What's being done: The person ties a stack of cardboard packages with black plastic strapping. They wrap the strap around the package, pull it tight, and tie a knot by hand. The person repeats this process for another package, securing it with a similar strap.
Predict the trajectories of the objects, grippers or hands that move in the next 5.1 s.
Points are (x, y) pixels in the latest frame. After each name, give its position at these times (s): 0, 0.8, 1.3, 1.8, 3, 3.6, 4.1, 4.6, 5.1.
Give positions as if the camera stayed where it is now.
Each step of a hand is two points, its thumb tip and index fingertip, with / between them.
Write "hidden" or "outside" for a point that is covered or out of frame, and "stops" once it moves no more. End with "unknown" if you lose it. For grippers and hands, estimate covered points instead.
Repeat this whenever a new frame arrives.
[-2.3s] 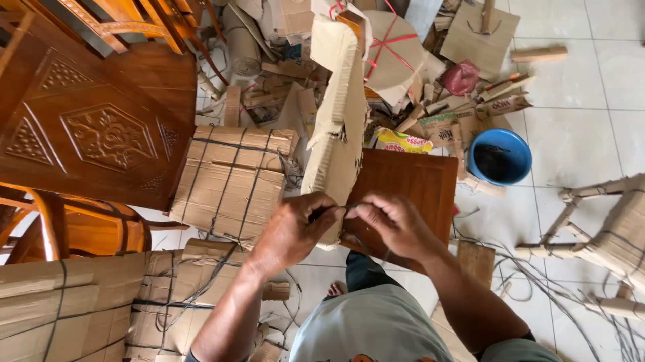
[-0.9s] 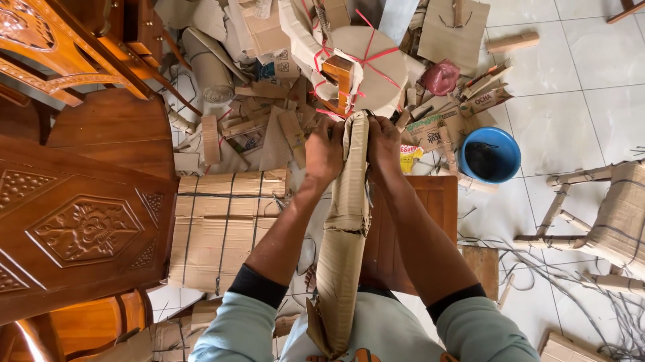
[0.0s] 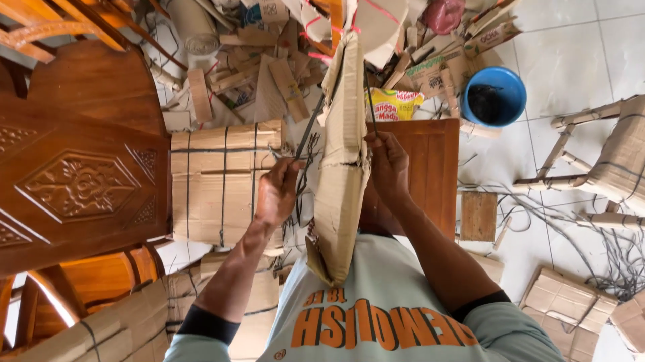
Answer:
black plastic strap with pale frayed end: (310, 126) (328, 164) (327, 199) (365, 221) (353, 285) (343, 282) (343, 283) (345, 280) (347, 275)
left hand: (294, 166)/(302, 171) (325, 254)/(330, 227) (339, 268)/(326, 241) (349, 268)/(322, 261) (356, 295)/(362, 302) (336, 283)/(347, 283) (333, 284)/(333, 274) (338, 278)/(345, 284) (337, 284)/(342, 289)
right hand: (376, 136)/(366, 137) (357, 205)/(350, 181) (356, 235)/(349, 230) (373, 264)/(364, 268) (376, 305)/(368, 291) (351, 290)/(346, 290) (366, 314)/(360, 317) (363, 292)/(358, 293) (365, 276)/(359, 273)

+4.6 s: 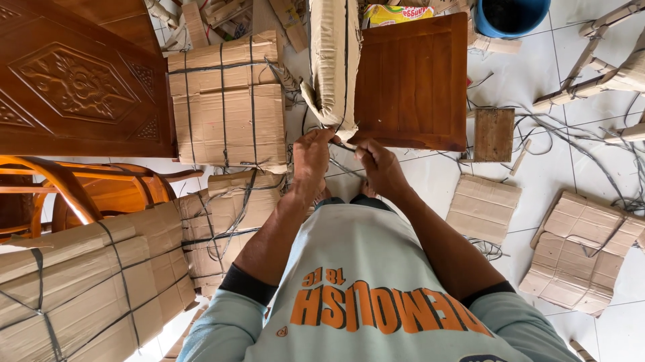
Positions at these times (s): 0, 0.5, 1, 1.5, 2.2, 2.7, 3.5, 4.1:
black plastic strap with pale frayed end: (340, 139) (340, 128) (333, 129) (333, 130) (340, 137) (345, 146) (343, 121) (335, 120)
left hand: (331, 132)/(340, 140) (330, 135)/(334, 139) (331, 135)/(333, 131) (335, 134)/(342, 138) (331, 139)/(339, 140) (331, 145)/(341, 143) (318, 128)/(318, 136) (281, 106)/(288, 128)
right hand: (359, 154)/(354, 157) (361, 134)/(354, 129) (352, 137)/(337, 129) (329, 135)/(337, 135) (383, 152)/(378, 164) (428, 174)/(452, 166) (378, 104)/(372, 124) (382, 88)/(378, 103)

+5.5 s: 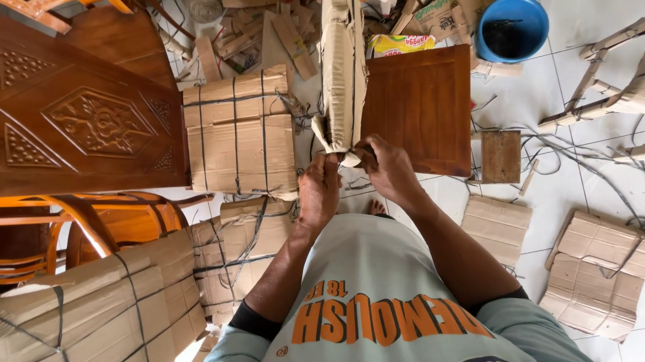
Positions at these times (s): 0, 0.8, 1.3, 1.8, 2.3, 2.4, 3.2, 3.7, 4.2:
left hand: (331, 156)/(340, 167) (338, 170)/(341, 166) (345, 176)/(344, 178) (340, 173)/(341, 174) (333, 172)/(331, 171) (335, 172)/(332, 173) (337, 179)/(338, 180) (338, 177)/(341, 170) (337, 174)/(340, 170)
right hand: (358, 151)/(359, 149) (361, 182)/(348, 175) (356, 184)/(341, 161) (358, 182)/(339, 169) (346, 181)/(338, 158) (347, 180)/(340, 160) (349, 173)/(343, 157) stops

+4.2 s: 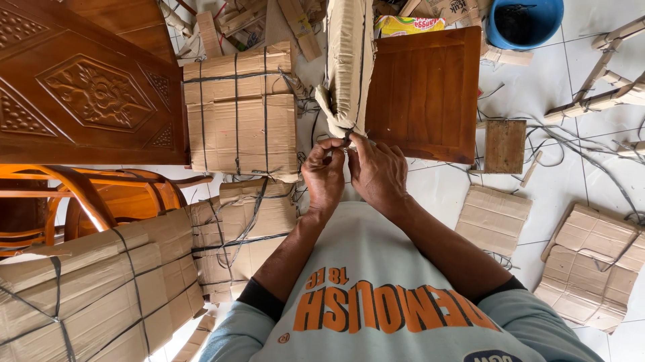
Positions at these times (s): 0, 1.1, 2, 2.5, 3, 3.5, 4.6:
left hand: (340, 150)/(344, 146) (336, 149)/(340, 145) (335, 151)/(343, 148) (344, 153)/(345, 148) (344, 157)/(336, 150) (321, 165)/(322, 163) (326, 140)/(334, 153)
right hand: (353, 152)/(350, 136) (355, 150)/(352, 145) (352, 140)/(348, 135) (347, 141)/(345, 140) (360, 136)/(356, 143) (373, 106)/(369, 111) (378, 119)/(374, 129)

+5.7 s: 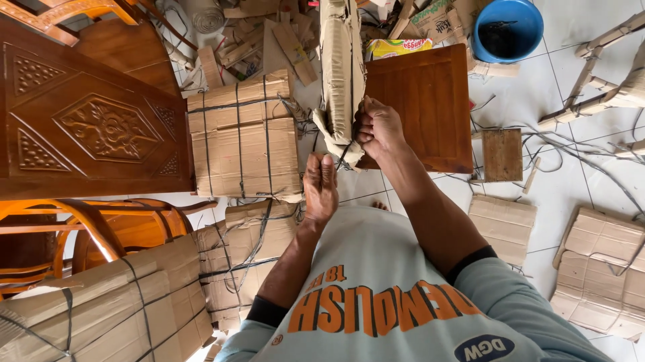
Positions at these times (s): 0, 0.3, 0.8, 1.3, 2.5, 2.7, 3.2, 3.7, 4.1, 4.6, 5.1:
black plastic strap with pale frayed end: (348, 148) (350, 145) hidden hidden (349, 103) stops
left hand: (327, 158)/(335, 172) (323, 158)/(332, 173) (362, 103)/(325, 63) (359, 101)/(323, 65) (340, 109)/(325, 63) (337, 111)/(322, 67) (333, 110)/(322, 65) (335, 106)/(327, 63) (345, 97)/(329, 66) (353, 87)/(342, 70) unknown
right hand: (365, 97)/(366, 110) (368, 98)/(367, 111) (328, 47)/(328, 5) (322, 53)/(312, 14) (360, 106)/(356, 78) (354, 136)/(354, 107) (331, 166)/(355, 131) (338, 175)/(358, 139) (371, 195)/(366, 175) (440, 212)/(427, 204) (457, 252)/(456, 246)

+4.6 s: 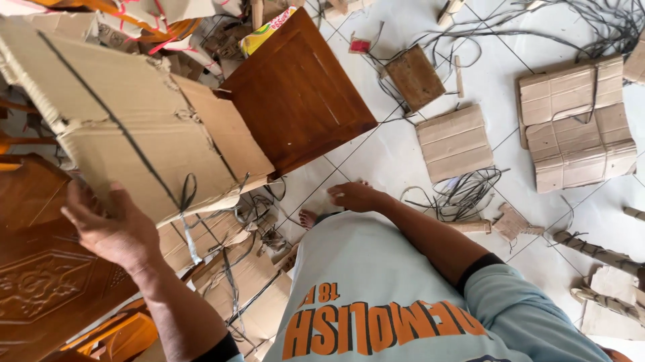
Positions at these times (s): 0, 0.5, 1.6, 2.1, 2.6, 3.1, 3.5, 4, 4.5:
thin black plastic strap: hidden hidden hidden hidden (453, 33) (435, 39) (450, 48) (426, 47) (344, 63)
right hand: (334, 198)/(328, 192) (400, 205)/(397, 199) (482, 140)/(477, 140) (503, 102)/(500, 106) (450, 65)/(447, 65) (433, 60)/(426, 58) (448, 68)/(445, 70) (428, 41)/(424, 39) (343, 34)/(321, 46)

